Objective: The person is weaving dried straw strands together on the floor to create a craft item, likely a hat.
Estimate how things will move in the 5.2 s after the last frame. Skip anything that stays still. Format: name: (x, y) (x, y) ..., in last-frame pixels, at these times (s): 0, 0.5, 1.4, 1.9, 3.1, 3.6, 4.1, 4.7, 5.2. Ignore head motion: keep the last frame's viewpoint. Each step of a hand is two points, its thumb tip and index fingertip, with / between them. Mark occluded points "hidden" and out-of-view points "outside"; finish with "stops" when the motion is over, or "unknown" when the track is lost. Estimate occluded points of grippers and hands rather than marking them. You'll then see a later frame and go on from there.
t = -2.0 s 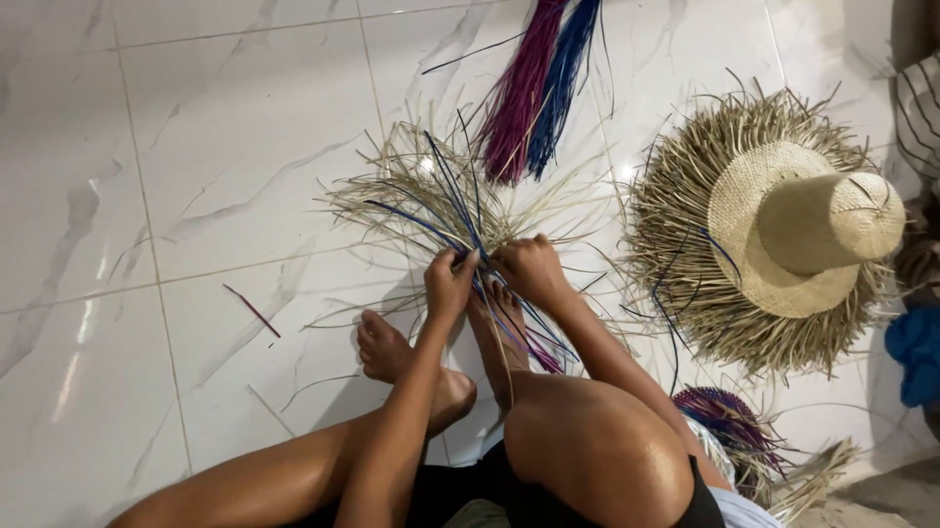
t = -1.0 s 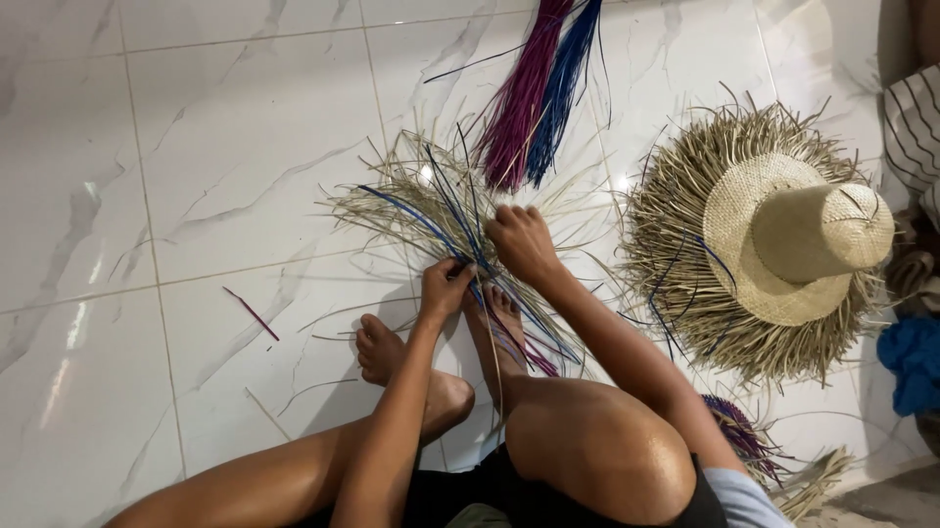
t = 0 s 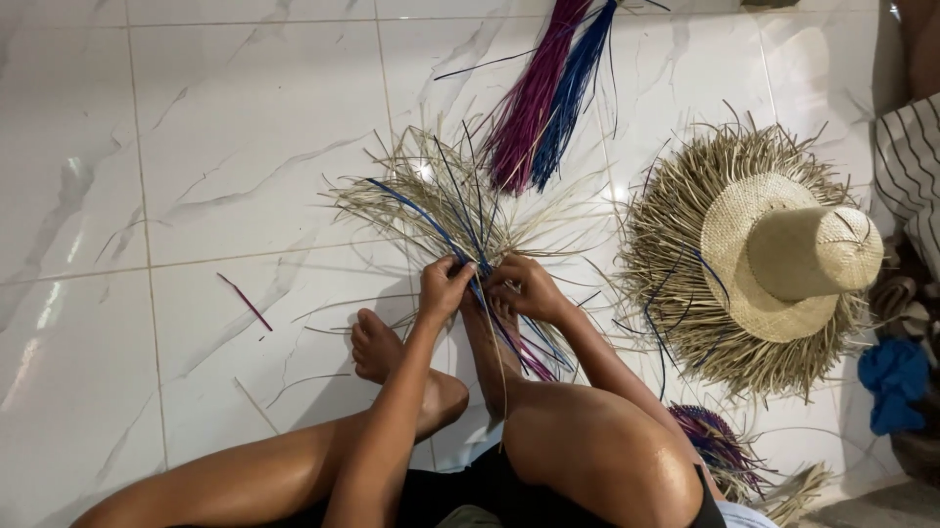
right hand: (491, 292)/(492, 287) (479, 265)/(481, 256) (478, 270)/(479, 254) (469, 262)/(474, 250) (472, 267)/(485, 260) (473, 259)/(483, 255) (479, 259)/(486, 255) (484, 301)/(497, 298) (489, 270)/(488, 269)

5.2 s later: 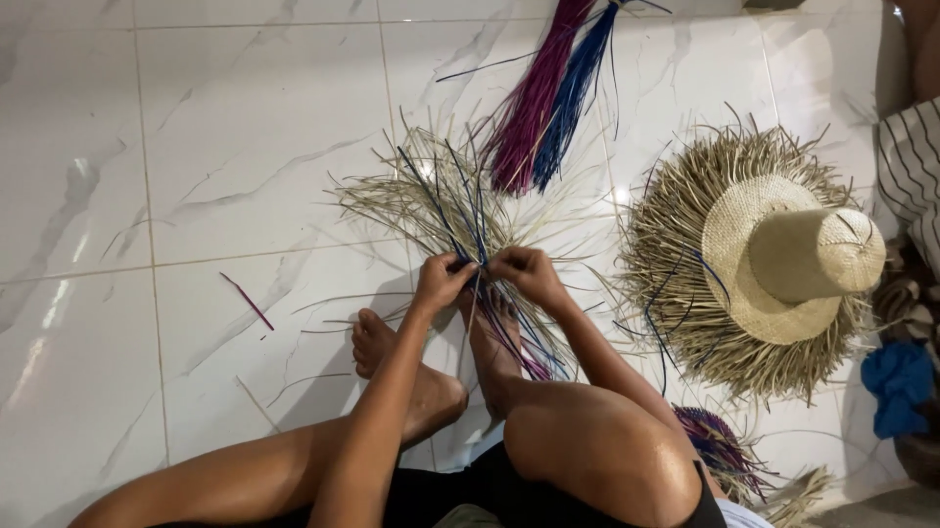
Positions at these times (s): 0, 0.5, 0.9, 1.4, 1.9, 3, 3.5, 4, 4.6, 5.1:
single blue straw strand: hidden (796, 206) (786, 264) stops
left hand: (479, 270)/(471, 273) (466, 274)/(462, 268) (477, 271)/(466, 270) (483, 274)/(468, 278) (482, 274)/(472, 279) (473, 275)/(465, 276) (464, 275)/(455, 271) (441, 258)/(414, 243) (473, 273)/(469, 276) (470, 269)/(468, 276)
right hand: (491, 272)/(490, 271) (873, 212)/(877, 201) (621, 256)/(613, 253) (475, 309)/(495, 297) (487, 285)/(490, 286) (487, 259)/(490, 257) (476, 277)/(480, 267) (481, 224)/(483, 223) (471, 259)/(478, 255) (471, 261)/(481, 257)

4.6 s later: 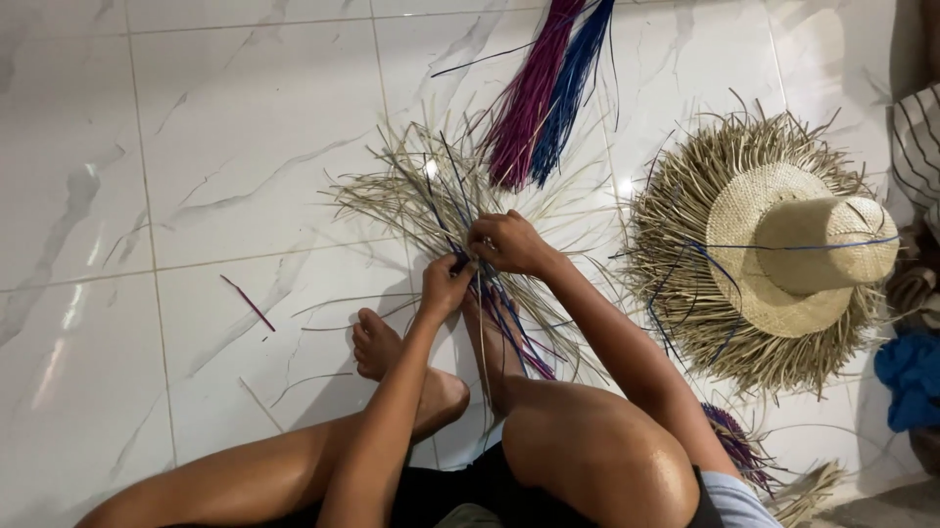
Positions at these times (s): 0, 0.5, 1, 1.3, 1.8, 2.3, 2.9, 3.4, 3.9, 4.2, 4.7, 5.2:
single magenta straw strand: hidden hidden hidden hidden hidden hidden hidden hidden (496, 252) (466, 258) (439, 269) (451, 247)
left hand: (473, 265)/(470, 268) (471, 261)/(469, 268) (479, 263)/(468, 271) (473, 258)/(465, 270) (474, 250)/(461, 273) (360, 153)/(336, 157) (382, 269)/(356, 261) (459, 284)/(453, 273) (502, 292)/(498, 285) (481, 321)/(481, 315) (451, 337)/(455, 335) (456, 341)/(461, 339)
right hand: (471, 251)/(477, 247) (471, 253)/(480, 248) (486, 294)/(490, 292) (470, 289)/(496, 275) (505, 322)/(510, 308) (592, 308)/(585, 308) (510, 179)/(527, 183) (525, 199)/(527, 197) (517, 294)/(518, 286) (505, 289)/(504, 283) (475, 320)/(486, 313) (499, 284)/(503, 278)

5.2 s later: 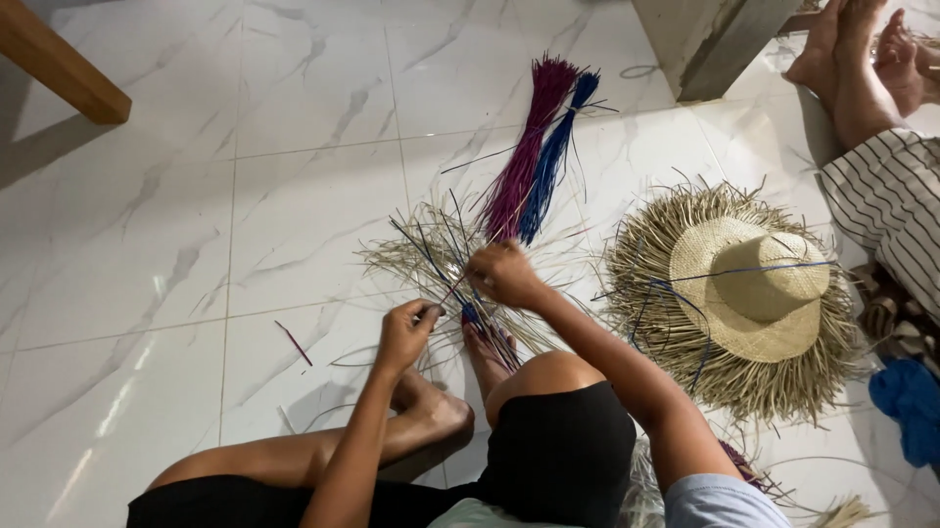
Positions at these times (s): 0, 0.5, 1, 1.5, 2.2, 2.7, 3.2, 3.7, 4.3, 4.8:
single magenta straw strand: (452, 289) (502, 274) (610, 343) (729, 420) stops
single magenta straw strand: hidden hidden hidden hidden hidden (455, 296) (419, 323) (419, 329) (422, 266) (484, 237)
left hand: (439, 312)/(442, 311) (390, 317)/(396, 312) (379, 322)/(370, 300) (408, 320)/(397, 301) (428, 307)/(423, 295) (438, 310)/(441, 310) (424, 339)/(424, 340) (416, 338)/(414, 345) (282, 305)/(281, 298) (370, 256)/(373, 243)
right hand: (473, 279)/(475, 274) (623, 236)/(625, 233) (732, 400)/(733, 403) (645, 279)/(654, 263) (513, 217)/(517, 219) (471, 291)/(471, 285) (425, 329)/(421, 324) (421, 328)/(432, 327) (563, 241)/(565, 242) (519, 233)/(515, 229)

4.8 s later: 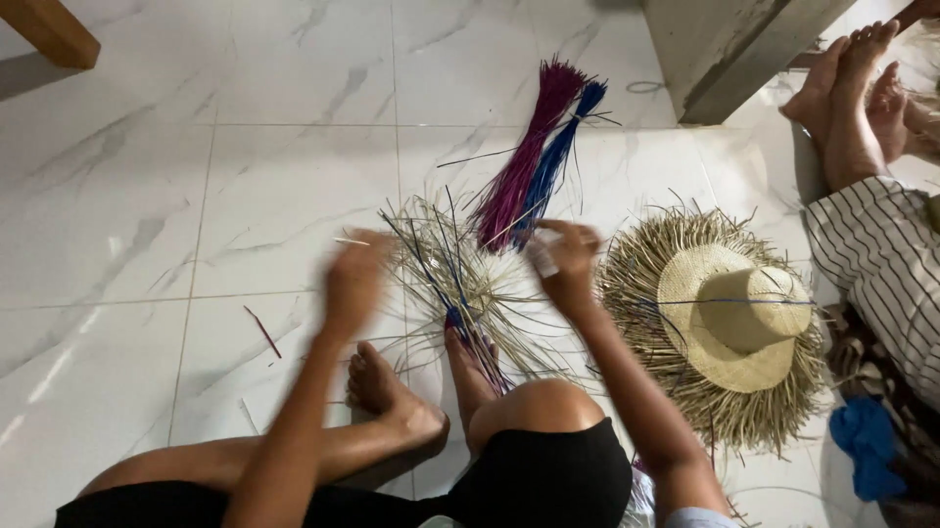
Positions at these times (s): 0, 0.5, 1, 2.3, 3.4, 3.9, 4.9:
unfinished straw weaving with blue and purple strands: (457, 309) (457, 309) (457, 309) (457, 309) (449, 328) (445, 326) (442, 333)
single magenta straw strand: (492, 239) (454, 281) (437, 241) (420, 277) (446, 302) stops
left hand: (371, 249)/(375, 236) (441, 295)/(443, 296) (290, 281)/(289, 272) (336, 299)/(339, 295) (445, 305)/(440, 313) stops
right hand: (529, 238)/(526, 233) (465, 272)/(470, 273) (591, 225)/(589, 227) (508, 273)/(509, 264) (453, 298)/(459, 295) stops

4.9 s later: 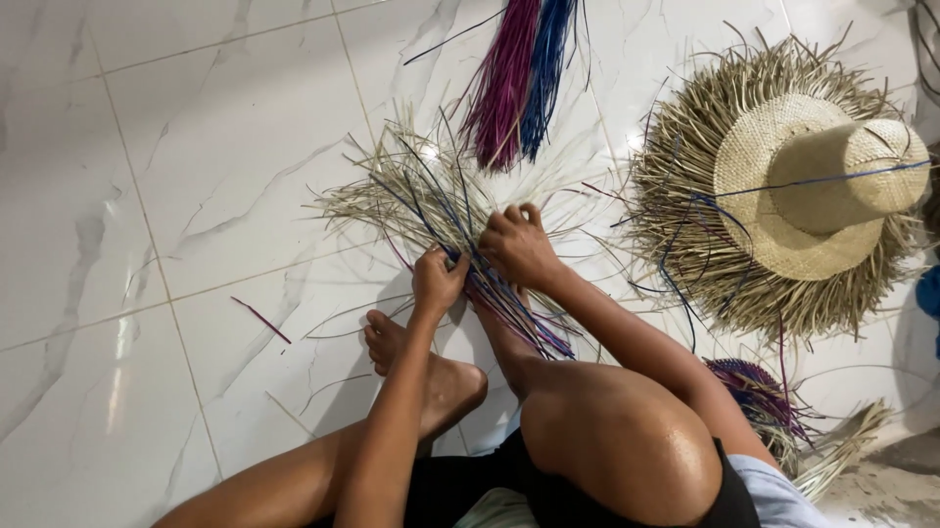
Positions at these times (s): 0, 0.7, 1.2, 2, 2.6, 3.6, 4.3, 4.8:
single magenta straw strand: (472, 260) (469, 270) (464, 263) (488, 242) (483, 260) hidden hidden hidden
left hand: (466, 256)/(459, 265) (463, 259)/(450, 265) (466, 254)/(453, 256) (460, 249)/(455, 256) (475, 248)/(456, 253) (462, 234)/(458, 244) (461, 264)/(454, 263) (453, 266)/(452, 263)
right hand: (480, 252)/(488, 245) (481, 291)/(475, 286) (474, 270)/(473, 269) (500, 318)/(485, 309) (484, 255)/(493, 264) (484, 252)/(493, 265) (480, 254)/(491, 262) (473, 251)/(476, 244)

